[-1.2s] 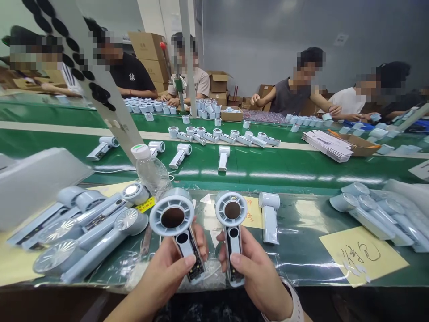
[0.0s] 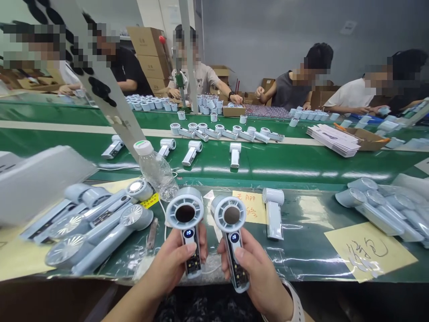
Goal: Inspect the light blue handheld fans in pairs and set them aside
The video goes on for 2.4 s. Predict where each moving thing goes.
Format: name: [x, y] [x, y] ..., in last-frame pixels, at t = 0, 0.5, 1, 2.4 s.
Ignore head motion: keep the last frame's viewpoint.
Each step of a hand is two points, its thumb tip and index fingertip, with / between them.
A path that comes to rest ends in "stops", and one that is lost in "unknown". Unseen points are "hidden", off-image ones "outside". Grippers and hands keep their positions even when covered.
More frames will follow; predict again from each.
light blue handheld fan: [188, 229] [193, 229] [197, 235] [214, 247]
light blue handheld fan: [233, 238] [235, 239] [237, 235] [248, 245]
left hand: [195, 247]/[204, 235] [201, 239]/[205, 225] [207, 236]/[198, 224] [214, 245]/[209, 219]
right hand: [235, 250]/[220, 246] [238, 242]/[221, 245] [247, 229]/[228, 233] [261, 230]/[243, 219]

